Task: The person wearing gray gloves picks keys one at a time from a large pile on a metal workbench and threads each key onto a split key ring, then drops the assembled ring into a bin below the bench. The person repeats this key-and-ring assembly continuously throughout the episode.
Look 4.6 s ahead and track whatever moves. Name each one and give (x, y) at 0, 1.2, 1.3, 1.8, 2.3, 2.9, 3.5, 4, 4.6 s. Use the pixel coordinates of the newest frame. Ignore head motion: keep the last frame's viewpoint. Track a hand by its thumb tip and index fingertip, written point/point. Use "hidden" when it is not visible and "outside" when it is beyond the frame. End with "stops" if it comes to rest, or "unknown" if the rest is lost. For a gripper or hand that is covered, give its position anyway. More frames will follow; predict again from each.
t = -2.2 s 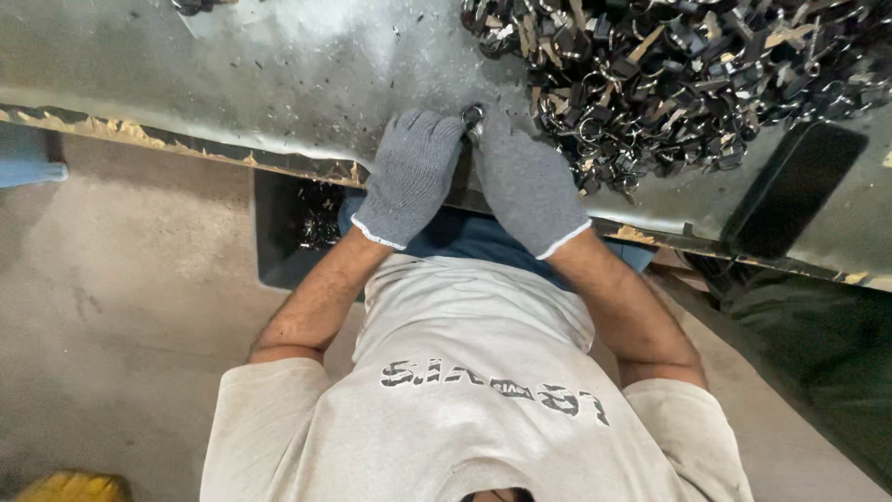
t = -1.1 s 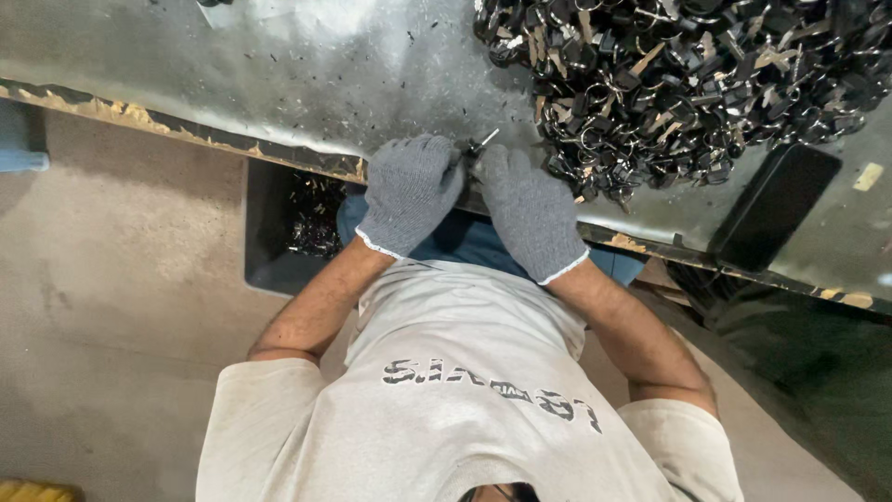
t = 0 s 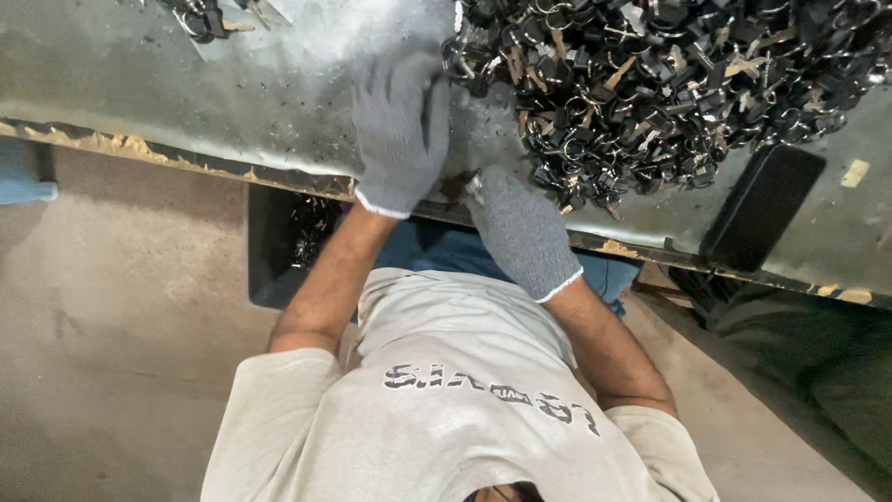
small metal trimming blade: (474, 184) (489, 165) (484, 176) (488, 161) (465, 178) (468, 186) (471, 175) (473, 165) hidden
left hand: (455, 79)/(449, 62) (459, 171)/(458, 144) (452, 172)/(445, 143) (447, 174)/(454, 153) (444, 180)/(466, 144) (453, 182)/(443, 178) (456, 137)/(466, 109) (450, 170)/(447, 153) (452, 168)/(457, 145)
right hand: (471, 201)/(488, 186) (484, 185)/(509, 168) (481, 191)/(502, 177) (467, 184)/(483, 142) (474, 183)/(493, 178) (477, 196)/(491, 186) (465, 202)/(487, 186) (469, 187)/(484, 170) (481, 172)/(482, 147)

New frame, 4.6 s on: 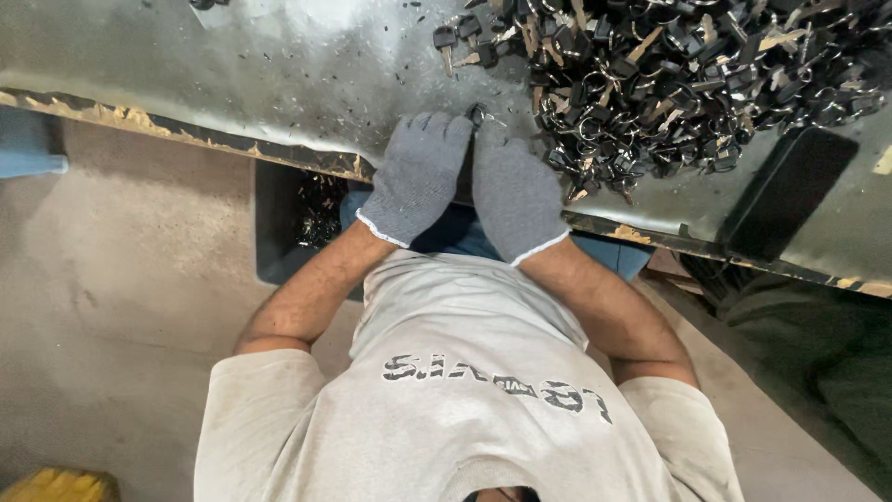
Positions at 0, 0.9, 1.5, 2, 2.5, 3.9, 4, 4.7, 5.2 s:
small metal trimming blade: hidden hidden (481, 160) (475, 155) (487, 159) (477, 130) (478, 132) (486, 147) (491, 157)
black-headed keys on a ring: (475, 117) (478, 118) (471, 136) hidden hidden hidden hidden hidden hidden
black-headed keys on a ring: (454, 33) (454, 33) (454, 33) (454, 33) (477, 130) (472, 120) (473, 120) (489, 123) (482, 138)
left hand: (461, 147)/(467, 122) (454, 160)/(467, 125) (459, 159)/(451, 144) (413, 56)/(380, 17) (464, 151)/(454, 117) (454, 147)/(462, 121) (454, 145)/(454, 107) (450, 157)/(469, 123) (458, 155)/(455, 143)
right hand: (491, 152)/(493, 125) (475, 162)/(490, 130) (487, 171)/(503, 162) (468, 170)/(483, 147) (484, 173)/(503, 155) (481, 144)/(493, 128) (484, 144)/(503, 133) (479, 159)/(495, 154) (488, 173)/(504, 165)

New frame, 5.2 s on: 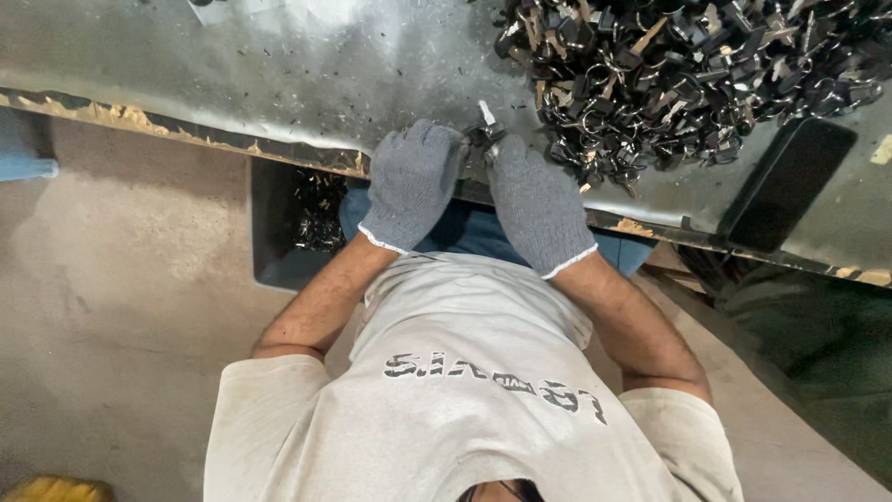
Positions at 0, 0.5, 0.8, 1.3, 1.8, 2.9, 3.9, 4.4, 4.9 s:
small metal trimming blade: (491, 153) (476, 149) (458, 181) hidden hidden (474, 157) (470, 139) (479, 158) (478, 156)
black-headed keys on a ring: (482, 134) (481, 120) (484, 141) (470, 114) (267, 43) (201, 33) stops
black-headed keys on a ring: hidden hidden hidden hidden hidden (478, 122) (471, 104) (475, 137) (476, 135)
left hand: (458, 152)/(455, 139) (460, 167)/(452, 156) (477, 124)/(504, 92) (459, 146)/(461, 129) (506, 38)/outside (459, 135)/(455, 117) (448, 145)/(463, 101) (456, 158)/(448, 150) (456, 165)/(455, 157)
right hand: (488, 170)/(504, 161) (472, 168)/(494, 154) (453, 198)/(474, 182) (487, 153)/(503, 133) (474, 166)/(493, 134) (477, 165)/(499, 149) (467, 160)/(484, 134) (487, 160)/(504, 158) (484, 168)/(502, 158)

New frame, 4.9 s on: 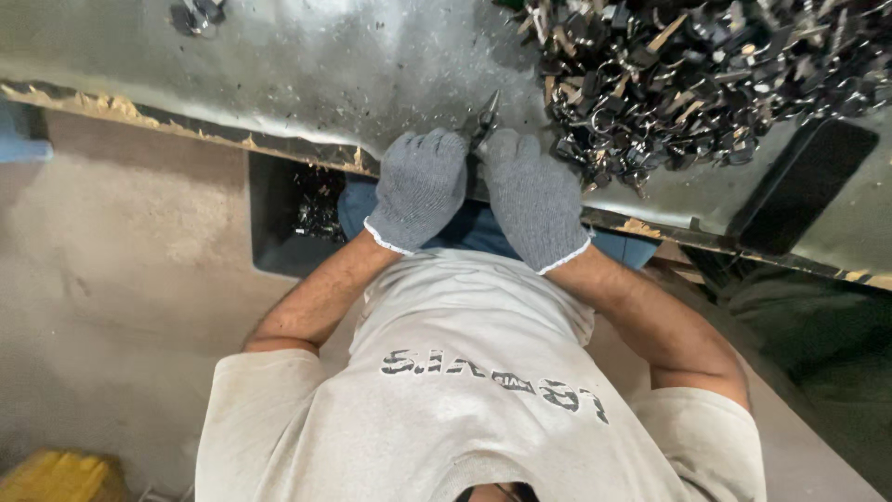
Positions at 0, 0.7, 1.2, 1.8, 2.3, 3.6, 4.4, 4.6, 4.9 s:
small metal trimming blade: (482, 148) (501, 143) (476, 123) (487, 150) (477, 154) hidden hidden (482, 140) (484, 140)
black-headed keys on a ring: (481, 125) (484, 111) (469, 103) (474, 115) (475, 124) (477, 102) stops
left hand: (459, 156)/(458, 148) (465, 140)/(446, 135) (450, 143)/(452, 129) (454, 151)/(452, 139) (448, 164)/(453, 142) (449, 125)/(457, 97) (454, 135)/(463, 109) (453, 126)/(453, 73) (455, 141)/(472, 103)
right hand: (488, 160)/(507, 150) (494, 161)/(517, 130) (479, 138)/(498, 126) (478, 167)/(501, 154) (484, 164)/(502, 164) (488, 136)/(509, 98) (490, 143)/(496, 105) (489, 147)/(505, 130) (487, 151)/(497, 141)

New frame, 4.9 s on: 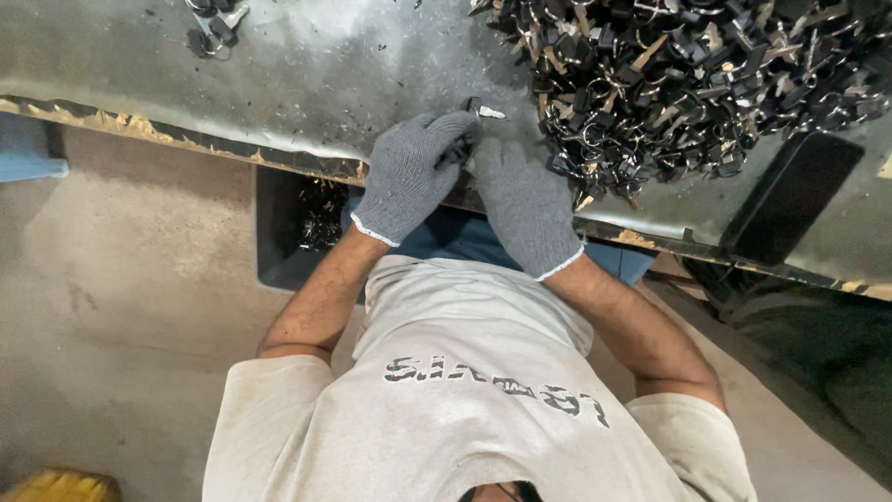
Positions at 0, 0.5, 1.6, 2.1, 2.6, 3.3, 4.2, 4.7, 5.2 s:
black-headed keys on a ring: (474, 114) (479, 133) hidden hidden hidden hidden hidden hidden hidden
left hand: (456, 157)/(471, 121) (458, 156)/(457, 137) unknown
right hand: (487, 166)/(496, 157) (489, 168)/(508, 137) (484, 177)/(514, 125) (485, 186)/(508, 165) (474, 172)/(495, 154) (480, 171)/(502, 157) (486, 170)/(493, 150) (482, 172)/(497, 158) (491, 159)/(496, 138)

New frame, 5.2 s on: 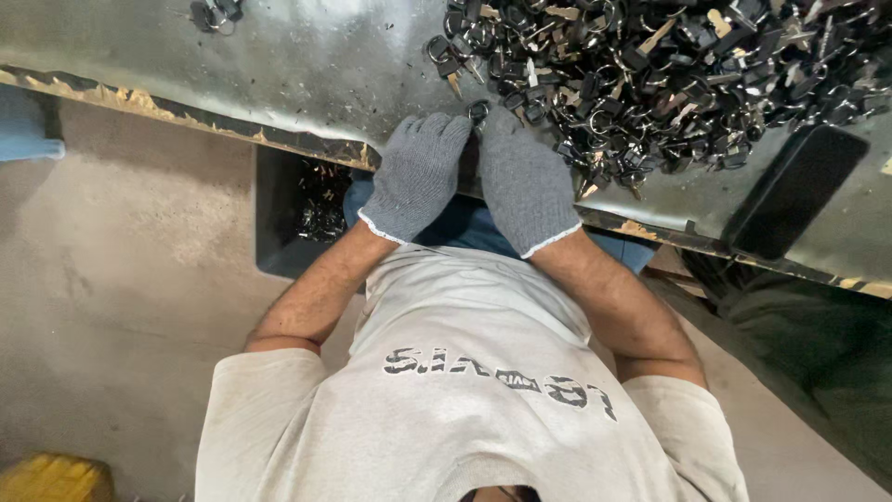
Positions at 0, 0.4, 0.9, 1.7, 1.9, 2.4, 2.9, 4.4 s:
small metal trimming blade: hidden hidden hidden hidden (474, 152) (476, 151) (495, 143) (487, 169)
black-headed keys on a ring: (445, 56) (445, 56) (445, 56) (445, 56) (445, 56) (444, 42) (469, 120) (466, 126)
left hand: (454, 150)/(465, 121) (451, 138)/(460, 117) (447, 153)/(467, 118) (462, 161)/(452, 157) (465, 163)/(454, 160) (458, 74)/(444, 49) (453, 144)/(451, 106) (457, 146)/(460, 111)
right hand: (494, 148)/(499, 127) (489, 135)/(499, 120) (485, 151)/(494, 142) (493, 158)/(503, 149) (481, 170)/(493, 152) (471, 172)/(494, 104) (490, 159)/(506, 135) (484, 184)/(495, 145)

